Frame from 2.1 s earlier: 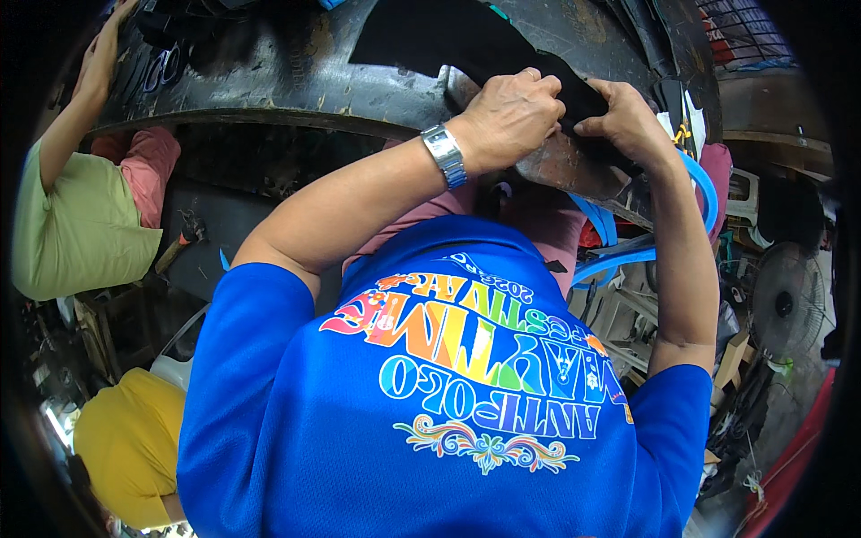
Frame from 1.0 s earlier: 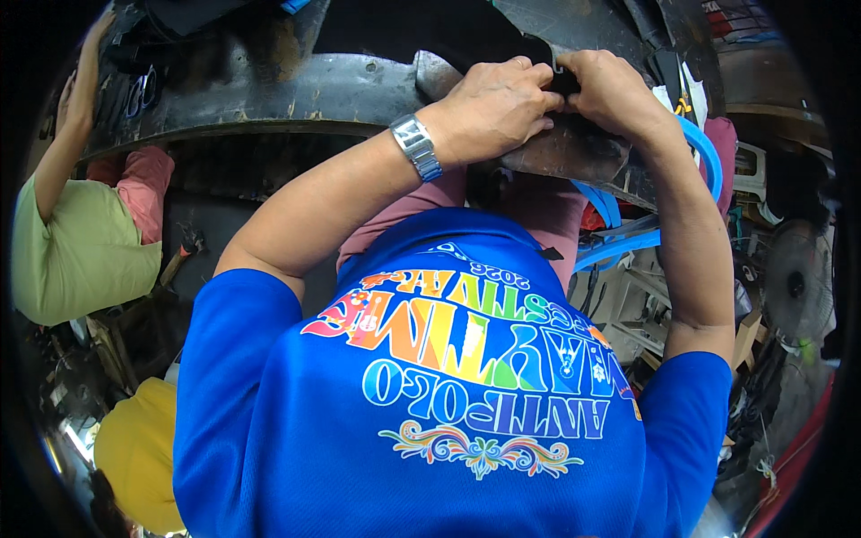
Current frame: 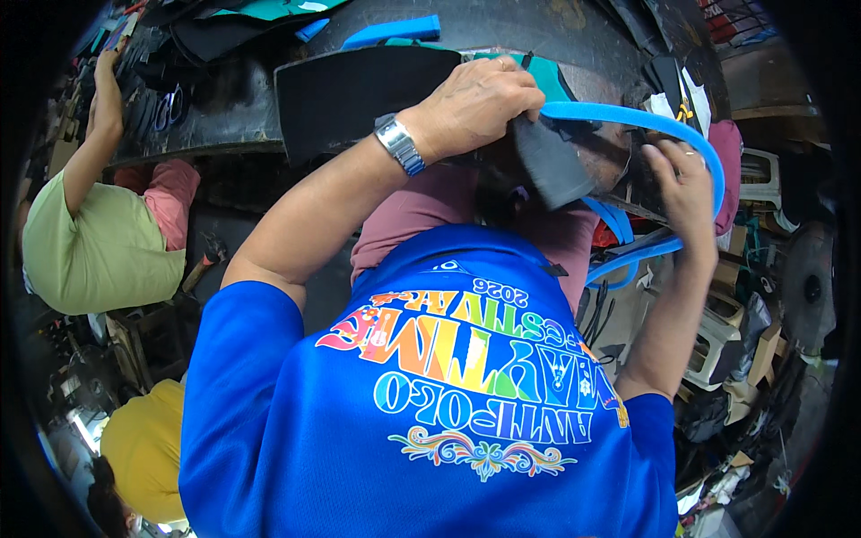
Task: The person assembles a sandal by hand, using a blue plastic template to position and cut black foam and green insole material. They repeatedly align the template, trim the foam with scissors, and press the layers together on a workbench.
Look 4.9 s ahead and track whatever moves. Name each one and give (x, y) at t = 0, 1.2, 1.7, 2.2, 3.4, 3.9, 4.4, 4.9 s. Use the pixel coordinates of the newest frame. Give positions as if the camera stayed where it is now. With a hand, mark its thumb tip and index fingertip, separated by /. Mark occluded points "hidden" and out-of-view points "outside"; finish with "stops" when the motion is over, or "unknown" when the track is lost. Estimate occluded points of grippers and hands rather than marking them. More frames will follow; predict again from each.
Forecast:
black shoe upper piece: (404, 87) (376, 65) (387, 63) (395, 63) (409, 76) (420, 64) (390, 88) (377, 83)
long blue foam strip: (700, 141) (636, 7) (639, 10) (633, 7) (650, 26) (644, 25) (628, 17) (628, 15)
yellow-handled scissors: (685, 110) (682, 122) (647, 192) (606, 195) (614, 161) (620, 159) (679, 113) (670, 116)
left hand: (503, 108)/(525, 110) (512, 102)/(507, 89) (519, 116)/(514, 97) (529, 107)/(525, 85) (540, 116)/(577, 77) (535, 123)/(579, 82) (529, 117)/(537, 57) (523, 120)/(535, 58)
right hand: (651, 153)/(653, 142) (679, 136)/(688, 117) (647, 235)/(648, 172) (603, 239)/(611, 183) (622, 216)/(617, 156) (632, 205)/(628, 149) (676, 137)/(686, 115) (545, 103)/(536, 91)

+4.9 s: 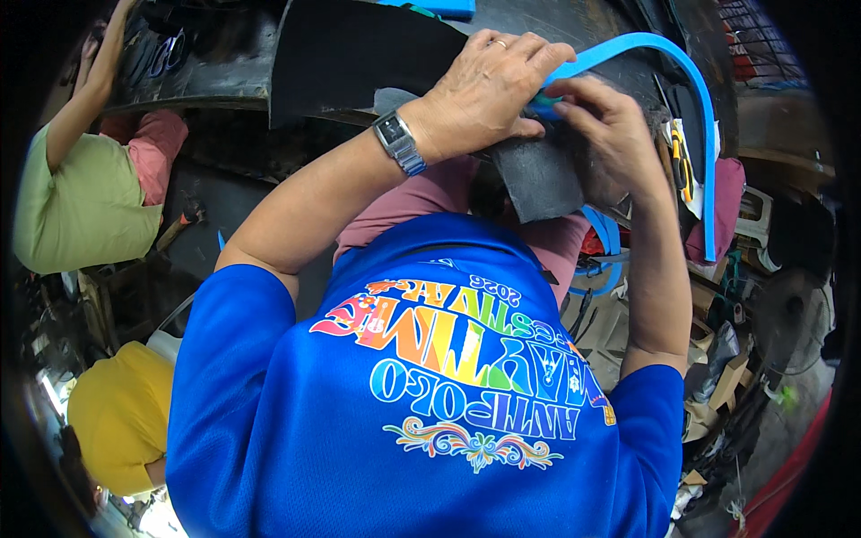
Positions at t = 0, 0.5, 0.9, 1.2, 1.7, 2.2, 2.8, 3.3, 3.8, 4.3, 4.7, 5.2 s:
black shoe upper piece: (404, 56) (386, 52) (385, 49) (410, 48) (431, 54) (443, 33) (445, 27) (441, 22) (437, 26) (453, 25) (466, 21) (495, 36)
left hand: (542, 119)/(569, 63) (478, 116)/(527, 106) (479, 108)/(528, 101) (545, 90)/(549, 69) (516, 119)/(524, 112) (525, 98)/(525, 90) (525, 98)/(521, 87) (526, 101)/(526, 88) (524, 106)/(532, 90) (531, 118)/(549, 101) (537, 103)/(535, 101) (537, 104)/(545, 94)
right hand: (566, 107)/(559, 94) (544, 117)/(542, 108) (540, 111)/(534, 101) (549, 82)/(542, 91) (546, 118)/(534, 73) (548, 92)/(536, 53) (544, 84)/(530, 52) (545, 94)/(531, 66) (547, 87)/(534, 66) (561, 93)/(568, 69) (558, 105)/(556, 77) (567, 106)/(555, 85)

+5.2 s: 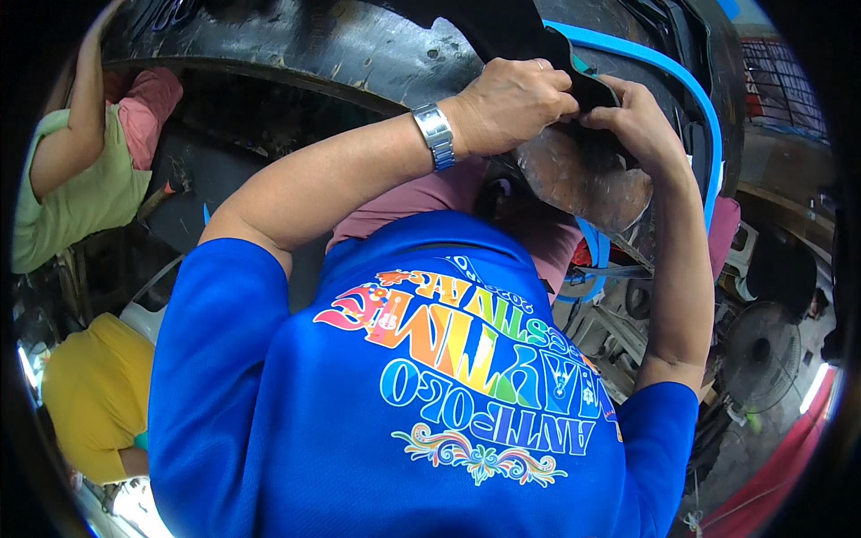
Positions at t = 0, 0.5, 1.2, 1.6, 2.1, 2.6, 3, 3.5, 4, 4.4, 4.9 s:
black shoe upper piece: (525, 38) (538, 41) (554, 48) (561, 58) (581, 83) (587, 94) (585, 99) (593, 101) (587, 105) (584, 94) (586, 107)
left hand: (557, 113)/(566, 105) (558, 116)/(577, 109) (557, 118)/(582, 115) (558, 137)/(582, 124) (557, 139)/(575, 124) (559, 132)/(568, 126) (551, 138)/(564, 127) (574, 165)/(573, 131) (553, 161)/(565, 142) (559, 150)/(567, 135) (548, 153)/(562, 147)
right hand: (585, 120)/(575, 96) (588, 123)/(582, 102) (585, 136)/(579, 111) (593, 133)/(600, 104) (621, 116)/(635, 114) (621, 151)/(640, 118) (602, 161)/(646, 116) (628, 155)/(639, 131) (611, 181)/(627, 152) (597, 168)/(601, 158) (617, 191)/(622, 180)

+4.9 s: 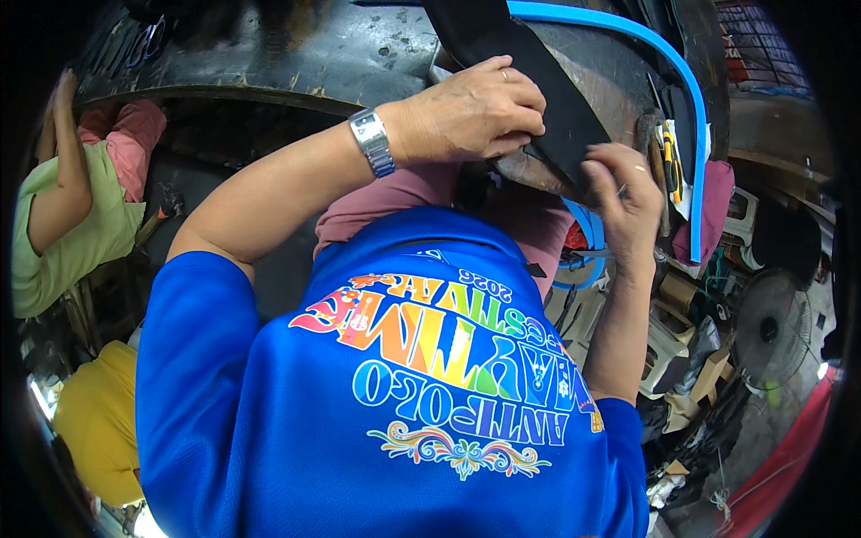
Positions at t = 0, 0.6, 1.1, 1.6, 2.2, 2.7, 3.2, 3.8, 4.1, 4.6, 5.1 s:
black shoe upper piece: (554, 87) (549, 87) (541, 91) (551, 101) (544, 99) (534, 81) (490, 53) (481, 25) (506, 65) (480, 133) (493, 136)
metal hammer with dark handle: (654, 145) (657, 156) (689, 149) (589, 159) (591, 150) (580, 136) (544, 94) (480, 59) (560, 125) (758, 216) (598, 137)
left hand: (521, 139)/(534, 131) (515, 135)/(545, 123) (509, 96)/(544, 76) (517, 95)/(547, 81) (513, 100)/(552, 80) (512, 100)/(537, 56) (456, 55)/(492, 12) (436, 51)/(449, 44) (447, 49)/(469, 48) (510, 106)/(529, 79) (502, 112)/(491, 85)
right hand: (598, 169)/(602, 157) (659, 176)/(673, 160) (659, 181)/(671, 155) (577, 186)/(591, 162) (611, 180)/(616, 142) (586, 160)/(571, 107) (554, 115)/(530, 60) (510, 90)/(495, 43) (562, 154)/(561, 106) (726, 213)/(733, 184) (606, 160)/(618, 136)

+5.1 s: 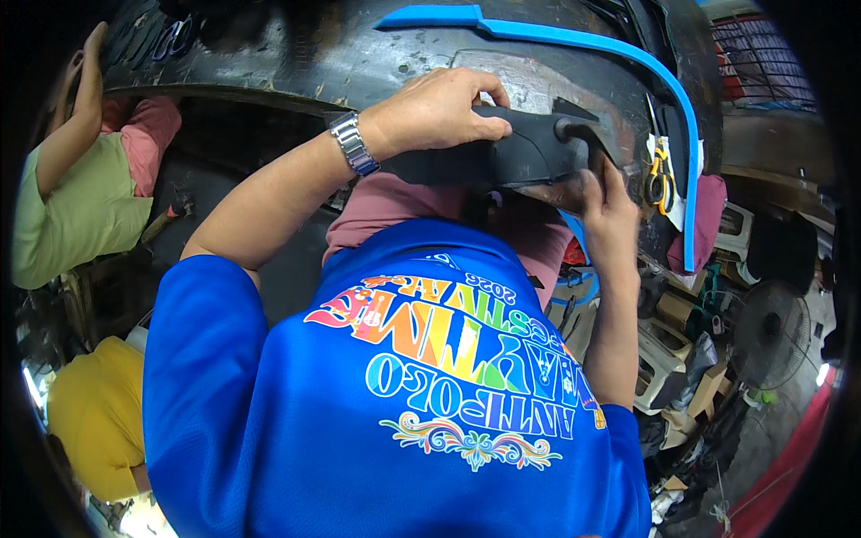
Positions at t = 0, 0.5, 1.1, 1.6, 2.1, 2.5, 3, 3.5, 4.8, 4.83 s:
black shoe upper piece: (498, 151) (501, 152) (502, 158) (524, 187) (510, 171) (494, 162) (490, 168) (476, 162) (542, 124) (542, 122)
metal hammer with dark handle: (595, 151) (655, 152) (608, 151) (645, 166) (675, 194) (638, 143) (583, 163) (563, 156) (555, 103) (558, 94)
left hand: (507, 128)/(497, 103) (501, 129)/(493, 105) (507, 140)/(498, 114) (503, 203)/(518, 168) (507, 157)/(504, 126) (506, 138)/(495, 115) (508, 139)/(498, 114) (507, 125)/(501, 112) (509, 186)/(537, 188) (512, 183)/(541, 185)
right hand: (603, 173)/(613, 151) (633, 175)/(644, 150) (607, 176)/(614, 156) (633, 195)/(631, 179) (659, 214)/(659, 191) (619, 174)/(624, 152) (597, 188)/(606, 166) (559, 190)/(568, 171) (558, 135)/(563, 110) (559, 123)/(565, 103)

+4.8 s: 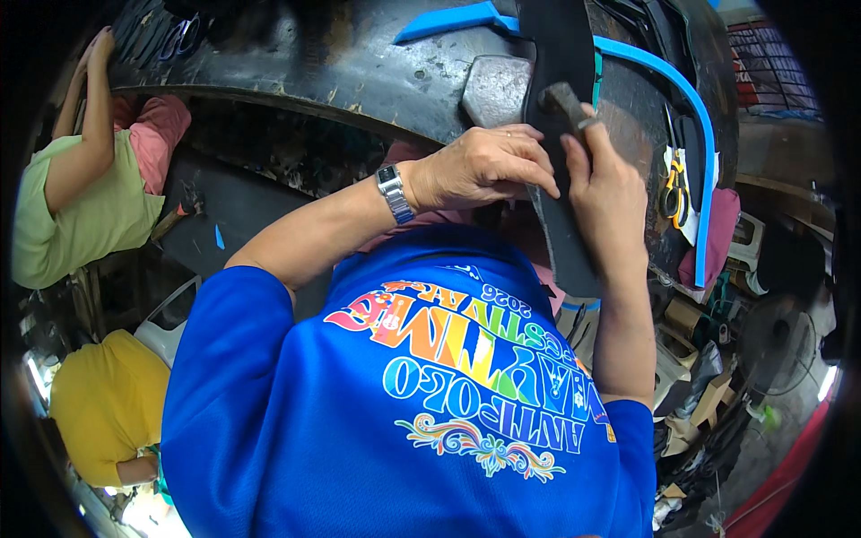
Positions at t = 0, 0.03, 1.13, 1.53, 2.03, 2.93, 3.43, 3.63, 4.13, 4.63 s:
black shoe upper piece: (558, 134) (558, 133) (560, 197) (559, 220) (541, 108) (537, 166) (534, 162) (517, 131) (700, 19) (646, 10)
metal hammer with dark handle: (572, 113) (576, 103) (632, 79) (628, 92) (701, 127) (637, 127) (585, 135) (648, 124) (640, 144) (639, 143)
left hand: (523, 197)/(551, 201) (526, 194)/(556, 198) (516, 221)/(541, 214) (517, 230)/(539, 224) (580, 268)/(579, 240) (553, 270)/(567, 250) (553, 267)/(560, 253) (571, 263)/(579, 245) (706, 2)/outside (675, 26)/outside
right hand: (574, 146)/(580, 120) (576, 134)/(582, 112) (611, 119)/(611, 94) (599, 126)/(607, 106) (692, 148)/(690, 123) (611, 154)/(606, 140) (586, 161)/(586, 129) (641, 141)/(652, 123) (630, 153)/(651, 133) (626, 160)/(649, 136)

